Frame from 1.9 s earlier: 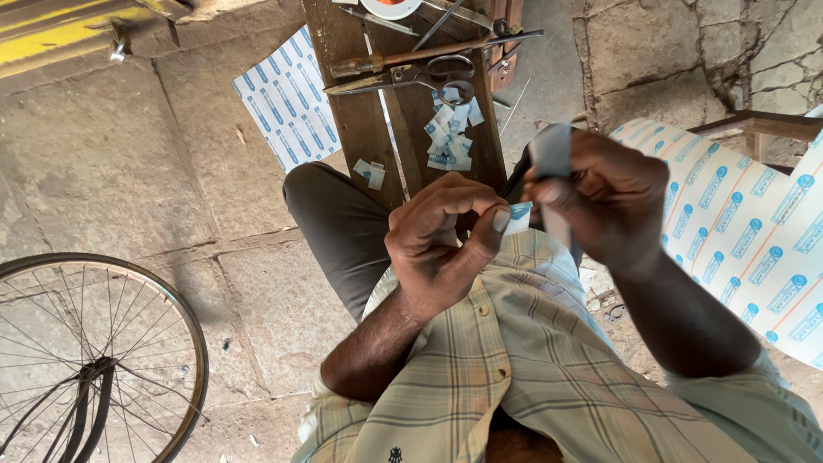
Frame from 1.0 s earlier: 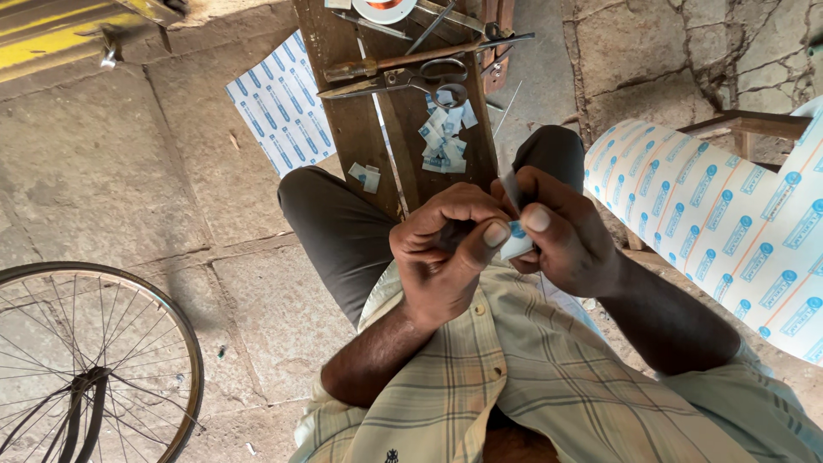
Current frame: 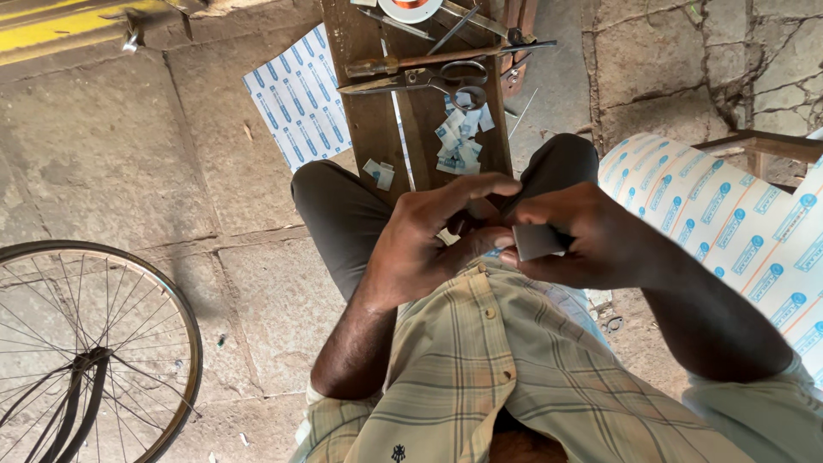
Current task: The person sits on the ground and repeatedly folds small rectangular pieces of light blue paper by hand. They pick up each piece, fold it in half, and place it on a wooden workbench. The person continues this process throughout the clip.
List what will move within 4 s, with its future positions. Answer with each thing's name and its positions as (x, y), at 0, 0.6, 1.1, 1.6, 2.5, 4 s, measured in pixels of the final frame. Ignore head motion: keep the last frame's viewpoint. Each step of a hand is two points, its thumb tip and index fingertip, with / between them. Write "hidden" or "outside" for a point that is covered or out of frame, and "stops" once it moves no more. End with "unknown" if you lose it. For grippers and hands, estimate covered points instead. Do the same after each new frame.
steel ruler: (540, 240) (582, 199) (504, 186) (479, 237) (660, 216) (571, 179)
small blue-and-white paper piece: (499, 247) (495, 188) (516, 203) (523, 251) (374, 162) (394, 165)
left hand: (502, 225)/(504, 175) (504, 213)/(510, 221) (510, 220)/(499, 225) (521, 282)/(516, 279) (378, 162)/(368, 164) (480, 181)/(460, 180)
right hand: (513, 258)/(521, 246) (533, 208)/(525, 184) (527, 226)/(518, 166) (540, 268)/(502, 228) (691, 197)/(651, 147) (581, 206)/(579, 155)

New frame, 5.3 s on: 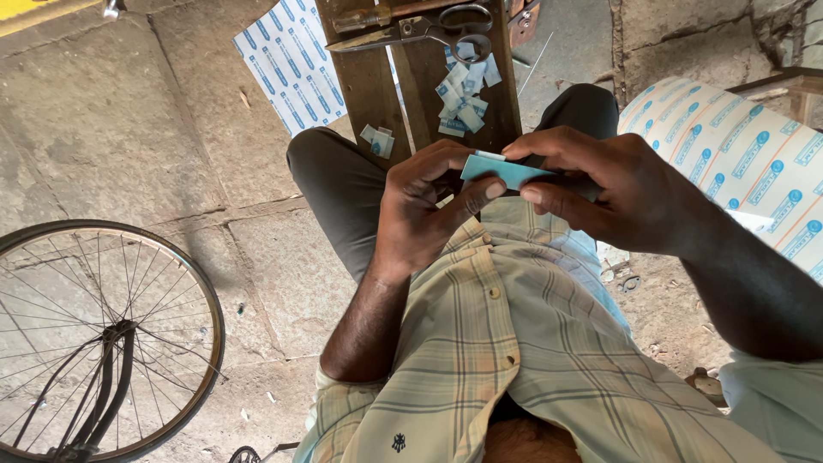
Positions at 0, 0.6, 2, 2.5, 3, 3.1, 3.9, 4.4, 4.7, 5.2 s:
steel ruler: (547, 183) (554, 188) (595, 226) (597, 229) (605, 239) (605, 241) (583, 163) (628, 161) (627, 168) (624, 196)
small blue-and-white paper piece: (489, 156) (495, 161) (504, 176) (506, 176) (505, 177) (505, 178) (512, 197) (526, 198) (524, 205) (525, 207)
left hand: (494, 192)/(491, 173) (493, 193)/(495, 178) (498, 201)/(497, 192) (500, 202)/(500, 194) (498, 201)/(496, 196) (500, 201)/(496, 199) (510, 217)/(517, 188) (515, 205)/(510, 185) (517, 207)/(513, 189) (526, 216)/(514, 199)
right hand: (532, 199)/(515, 148) (536, 203)/(519, 157) (553, 219)/(501, 163) (553, 220)/(496, 158) (557, 222)/(500, 160) (559, 223)/(500, 163) (572, 197)/(560, 126) (561, 194)/(545, 183) (549, 200)/(547, 189) (544, 208)/(546, 191)

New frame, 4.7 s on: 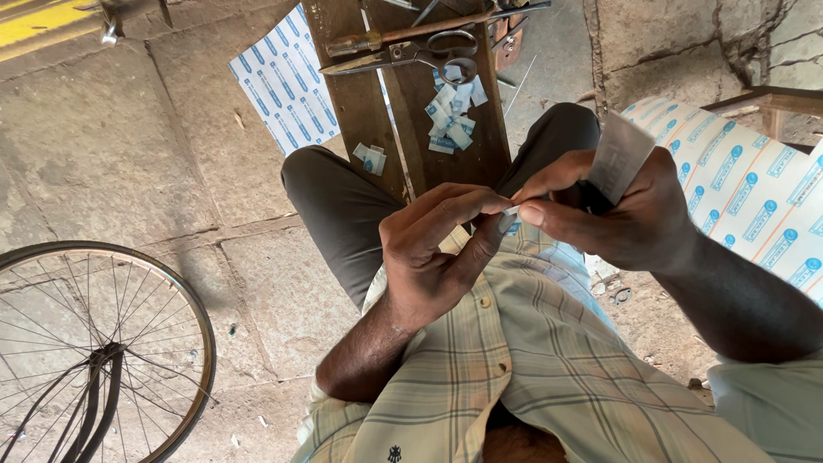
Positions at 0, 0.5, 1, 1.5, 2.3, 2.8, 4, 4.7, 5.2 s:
steel ruler: (607, 180) (605, 206) (612, 219) (615, 226) (626, 213) (625, 194) (495, 190) (537, 185) (533, 171)
small blue-and-white paper piece: (511, 216) (511, 218) (515, 226) (511, 241) (515, 249) (512, 255) (498, 236) (522, 236) (515, 203)
left hand: (505, 218)/(499, 201) (512, 227)/(500, 211) (509, 230)/(500, 221) (511, 241)/(500, 227) (506, 236)/(497, 231) (495, 227)/(501, 236) (487, 222)/(483, 213) (479, 219)/(481, 212) (516, 223)/(501, 194)
right hand: (535, 212)/(533, 201) (530, 219)/(531, 203) (529, 227)/(536, 216) (532, 232)/(538, 220) (541, 239)/(536, 232) (542, 233)/(537, 230) (512, 209)/(501, 210) (585, 199)/(548, 223) (538, 191)/(529, 184)

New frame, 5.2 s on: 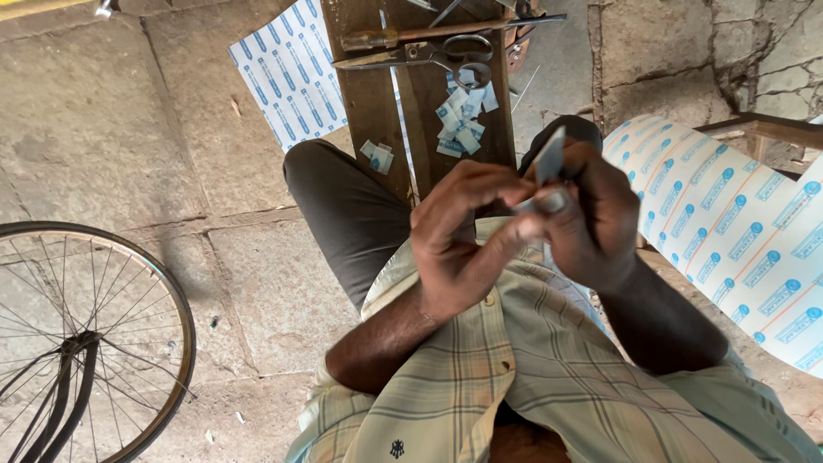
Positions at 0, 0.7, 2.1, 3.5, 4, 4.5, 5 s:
steel ruler: (549, 174) (693, 199) (590, 195) (476, 235) (732, 256) (526, 193) (544, 193)
small blue-and-white paper piece: (531, 205) (472, 214) (490, 179) (498, 255) (416, 291) (490, 196) (472, 181)
left hand: (533, 224)/(518, 194) (456, 190)/(470, 188) (506, 208)/(497, 214) (522, 294)/(517, 274) (436, 317)/(449, 302) (498, 215)/(489, 180) (475, 194)/(483, 191)
right hand: (555, 193)/(543, 186) (757, 163)/(690, 185) (514, 204)/(519, 196) (545, 267)/(493, 227) (756, 222)/(706, 134) (519, 217)/(525, 157) (535, 203)/(528, 151)

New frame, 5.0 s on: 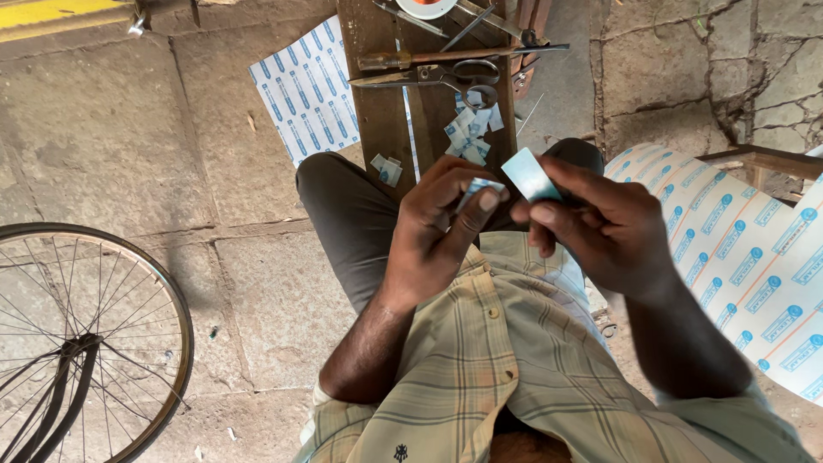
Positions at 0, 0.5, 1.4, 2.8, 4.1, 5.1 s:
steel ruler: (553, 203) (546, 220) (604, 262) (608, 189) (626, 211) (631, 213)
small blue-and-white paper piece: (485, 188) (499, 197) (502, 207) (515, 219) (522, 235) (525, 275)
left hand: (488, 200)/(495, 198) (500, 228)/(502, 209) (494, 228)/(498, 218) (508, 220)/(503, 199) (513, 239)/(508, 228) (511, 257)/(512, 257)
right hand: (544, 212)/(539, 163) (530, 239)/(515, 192) (550, 255)/(505, 188) (552, 207)/(527, 203) (543, 237)/(542, 226) (553, 258)/(554, 252)

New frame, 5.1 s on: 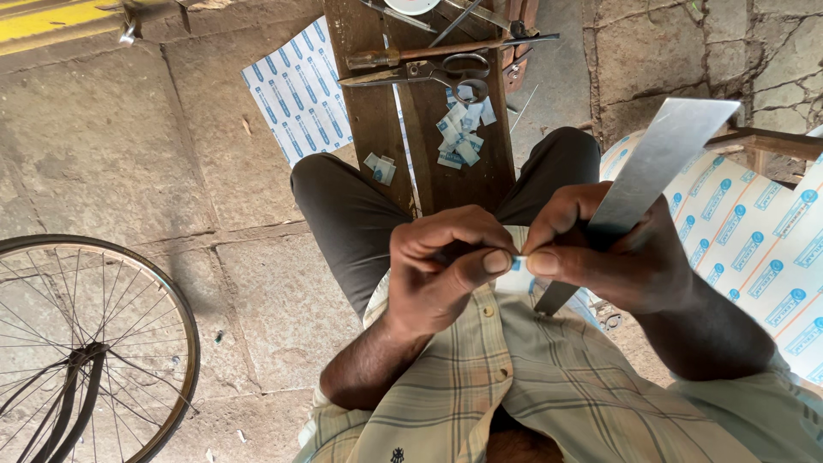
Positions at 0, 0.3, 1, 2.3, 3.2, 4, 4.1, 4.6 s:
steel ruler: (620, 208) (593, 193) (517, 213) (636, 218) (563, 233) (591, 198) (586, 197) (511, 196)
small blue-and-white paper piece: (516, 274) (511, 243) (504, 239) (462, 219) (494, 240) (493, 205) stops
left hand: (500, 256)/(502, 256) (493, 232)/(491, 227) (502, 238)/(495, 233) (444, 221)/(453, 209) (494, 238)/(488, 183) (511, 230)/(504, 227) (510, 228)/(494, 240) (505, 221)/(493, 216)
right hand: (543, 256)/(544, 249) (588, 202)/(571, 171) (534, 225)/(518, 217) (639, 243)/(592, 242) (509, 251)/(520, 227) (521, 222)/(526, 215) (520, 223)/(521, 216) (521, 216)/(515, 158)

